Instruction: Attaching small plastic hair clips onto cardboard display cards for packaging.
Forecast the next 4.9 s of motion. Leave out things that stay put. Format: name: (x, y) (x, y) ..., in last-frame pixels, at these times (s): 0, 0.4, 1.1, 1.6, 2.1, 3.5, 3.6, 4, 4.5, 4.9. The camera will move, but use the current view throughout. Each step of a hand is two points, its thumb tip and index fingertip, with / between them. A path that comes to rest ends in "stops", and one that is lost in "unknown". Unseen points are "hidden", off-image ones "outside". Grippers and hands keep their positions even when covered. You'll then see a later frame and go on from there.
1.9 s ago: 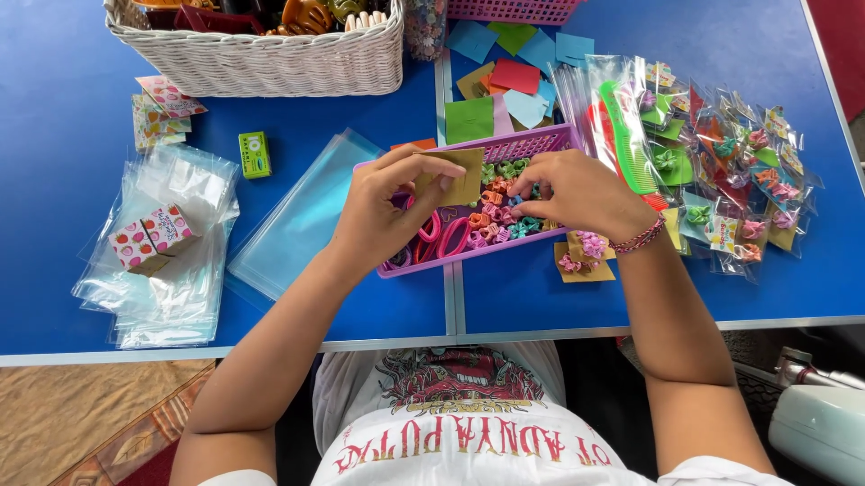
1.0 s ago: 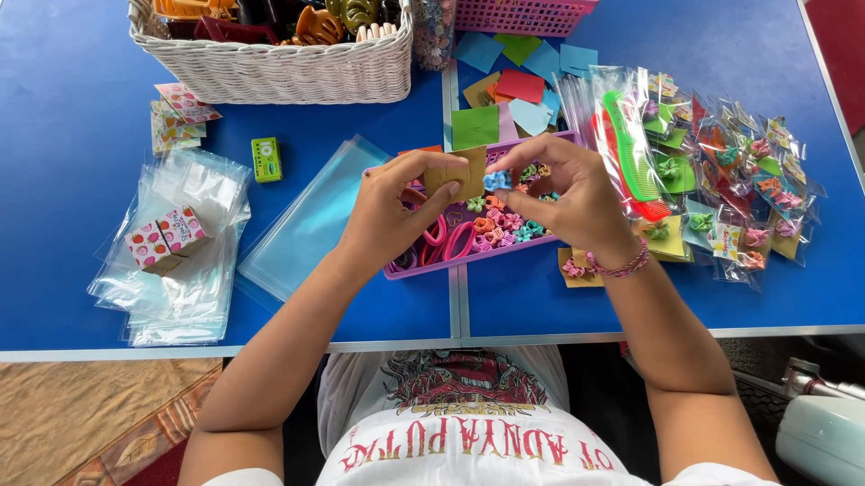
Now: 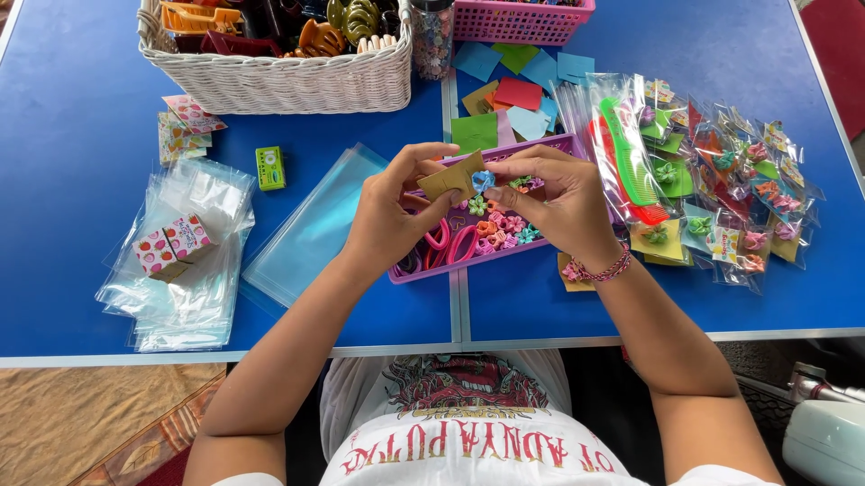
blue flower hair clip: (482, 181) (478, 180) (471, 185) (469, 190) (469, 193) (467, 196) (463, 204) (451, 211) (448, 204) (451, 203)
blue flower hair clip: hidden hidden hidden hidden hidden (544, 190) (544, 190) (534, 188) (480, 198) (468, 194)
left hand: (456, 200)/(452, 150) (450, 189)/(457, 170) (451, 189)/(454, 177) (449, 190)/(449, 174) (447, 185)/(448, 172) (446, 186)/(450, 156) (445, 188)/(450, 160) (446, 186)/(448, 158) (444, 182)/(455, 168) (464, 209)/(466, 182)
right hand: (492, 192)/(489, 167) (489, 192)/(488, 168) (478, 195)/(481, 177) (478, 200)/(476, 182) (479, 203)/(478, 180) (564, 191)/(561, 186) (554, 198)/(552, 186) (541, 199)/(540, 179) (492, 209)/(482, 180) (471, 213)/(478, 189)

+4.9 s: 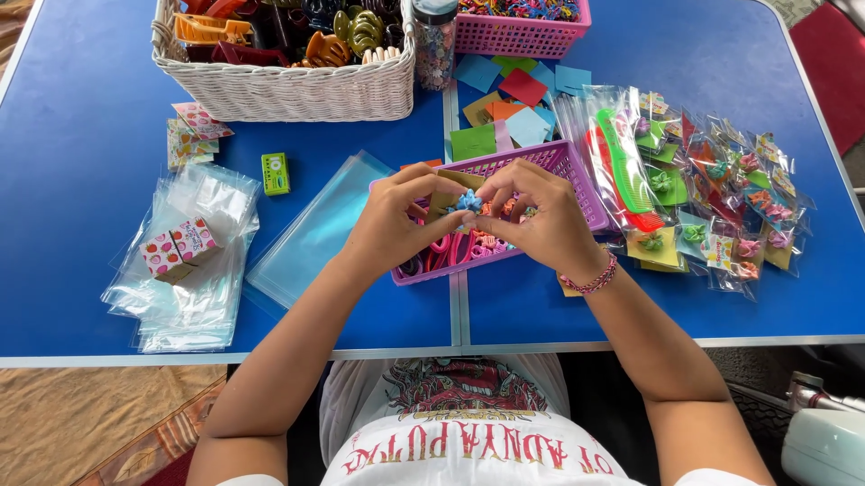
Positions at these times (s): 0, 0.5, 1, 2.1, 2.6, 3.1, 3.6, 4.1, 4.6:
tan cardboard display card: (453, 189) (455, 192) (460, 180) (461, 191) (462, 196) (460, 198) (465, 201) (459, 211) (460, 215)
left hand: (465, 216)/(467, 189) (464, 220)/(464, 166) (452, 190)/(466, 177) (457, 198)/(463, 183) (458, 202)/(461, 188) (457, 199)/(462, 190) (457, 199)/(461, 186) (457, 195)/(460, 183) (458, 191)/(465, 176)
right hand: (472, 220)/(479, 197) (477, 222)/(481, 205) (487, 205)/(485, 184) (494, 203)/(494, 187) (489, 209)/(488, 189) (486, 214)/(486, 199) (492, 212)/(488, 194) (490, 210)/(483, 194) (492, 203)/(483, 201)

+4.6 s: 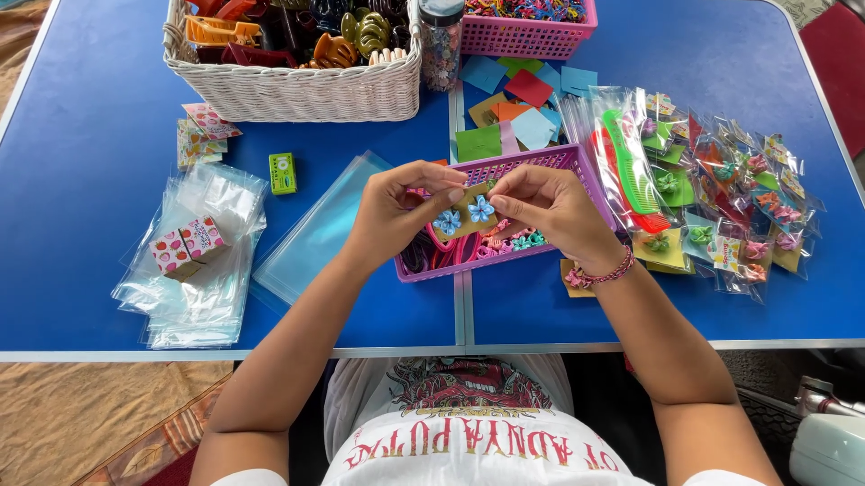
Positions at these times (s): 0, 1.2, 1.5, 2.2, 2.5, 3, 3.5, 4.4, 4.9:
tan cardboard display card: (464, 213) (477, 187) (496, 204) (657, 263) (634, 260) (626, 272) stops
blue flower hair clip: (447, 221) (459, 190) (480, 209) (649, 252) (628, 250) (623, 260) stops
blue flower hair clip: (480, 208) (497, 190) (518, 211) (664, 272) (640, 274) (636, 284) stops
lilac square card: (508, 139) (508, 139) (508, 139) (508, 139) (508, 139) (508, 139) (508, 139) (467, 122) (464, 120)
left hand: (462, 190)/(469, 174) (462, 201)/(453, 156) (478, 225)/(478, 181) (426, 192)/(420, 164) (408, 188)/(415, 168) (399, 186)/(410, 169) (403, 195)/(415, 180) stops
right hand: (496, 202)/(487, 200) (511, 187)/(511, 171) (530, 212)/(530, 171) (673, 272)/(677, 249) (649, 262)/(654, 244) (581, 178)/(576, 167) (516, 131)/(519, 102) (506, 115)/(506, 97) (527, 97)/(531, 97)

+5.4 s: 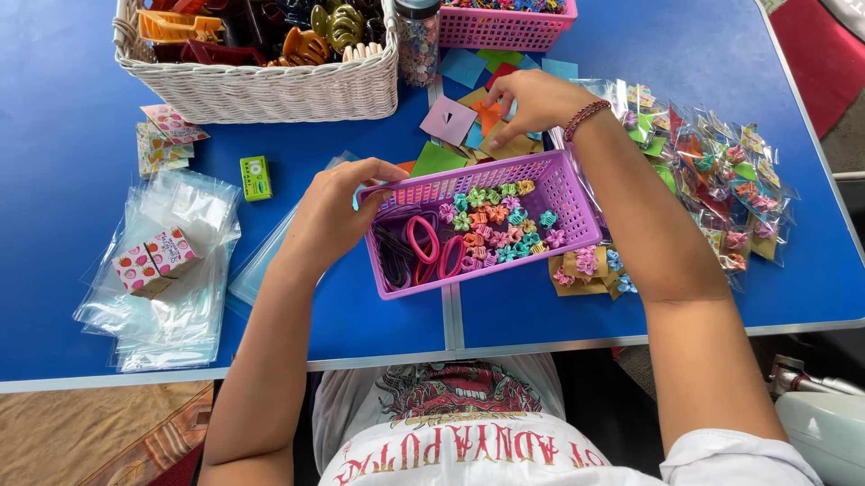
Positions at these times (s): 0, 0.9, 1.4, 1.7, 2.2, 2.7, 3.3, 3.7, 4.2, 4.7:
tan cardboard display card: (511, 140) (438, 174) (449, 195) (450, 196) (445, 193) (460, 194) (455, 183) stops
teal flower hair clip: hidden hidden hidden (521, 218) (521, 174) (496, 195) (483, 189) (484, 189) (480, 192) (478, 197)
pale blue square card: (521, 109) (551, 104) stops
left hand: (393, 196)/(404, 179) (436, 196)/(433, 192) (442, 207)/(441, 195) (442, 208)/(443, 197) (441, 207)/(439, 190) (450, 203)/(458, 189) (464, 191)/(470, 177) (468, 198)/(471, 176) (464, 202)/(467, 182) (460, 196)/(461, 178)
right hand: (486, 149)/(488, 108) (448, 223)/(449, 228) (517, 210)/(521, 217) (528, 224)/(516, 213) (527, 188)/(520, 161) (505, 209)/(500, 179) (487, 197)/(489, 170) (492, 198)/(497, 175) (486, 203)/(489, 180) (485, 209)/(486, 182)

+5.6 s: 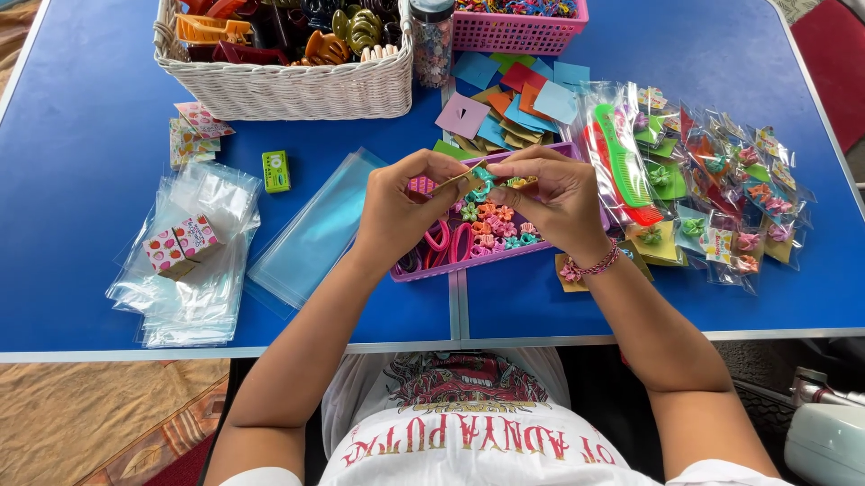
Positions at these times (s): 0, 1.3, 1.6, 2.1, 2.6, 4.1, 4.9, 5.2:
tan cardboard display card: (458, 177) (467, 175) (420, 144) (419, 149) (436, 170) (466, 179) (470, 178) (469, 166)
teal flower hair clip: (480, 185) (486, 178) (442, 152) (438, 157) (453, 180) (476, 206) (462, 206) (466, 196)
teal flower hair clip: hidden hidden (554, 201) (554, 201) (541, 247) (486, 192) (490, 190) (489, 177)
purple plastic basket of clips and hair ties: (489, 212) (489, 212) (491, 208) (472, 248) stops
left hand: (465, 183)/(468, 165) (477, 192)/(483, 160) (427, 144)/(430, 135) (422, 153)/(429, 140) (438, 176)/(446, 153) (465, 199)/(476, 177) (458, 186)/(467, 178) (457, 187)/(470, 175)
right hand: (492, 191)/(489, 167) (497, 186)/(496, 166) (527, 170)/(523, 135) (537, 204)/(529, 200) (549, 252)/(543, 248) (486, 200)/(482, 178) (491, 199)/(489, 197) (496, 186)/(499, 178)

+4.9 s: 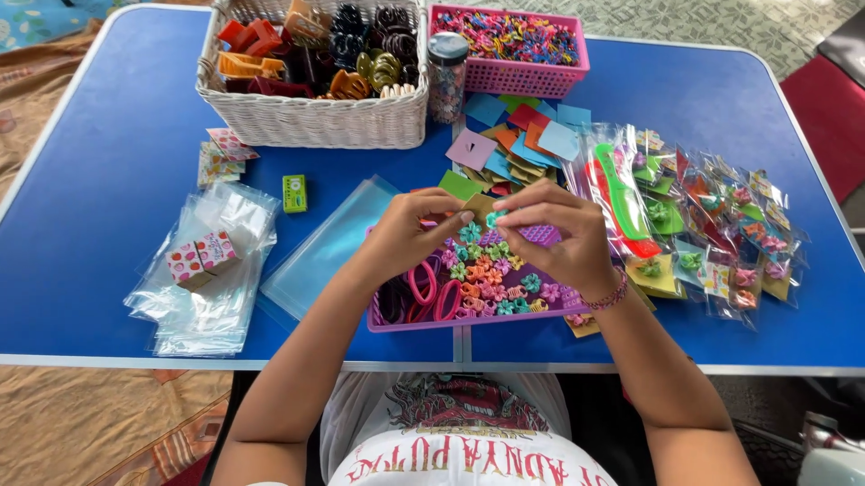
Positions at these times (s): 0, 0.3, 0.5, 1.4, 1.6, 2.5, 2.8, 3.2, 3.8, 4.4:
left hand: (466, 214)/(475, 208) (466, 215)/(478, 204) (463, 212)/(473, 199) (468, 219)/(477, 216) (466, 214)/(471, 205) (470, 220)/(477, 215) (467, 220)/(476, 217) (470, 232)/(480, 204) (461, 223)/(472, 207) (464, 219)/(475, 213)
right hand: (497, 228)/(495, 225) (501, 215)/(505, 209) (504, 215)/(506, 207) (501, 224)/(504, 224) (502, 226)/(504, 225) (507, 235)/(510, 219) (510, 232)/(511, 220) (498, 234)/(502, 221) (493, 231)/(496, 237) (503, 225)/(513, 218)

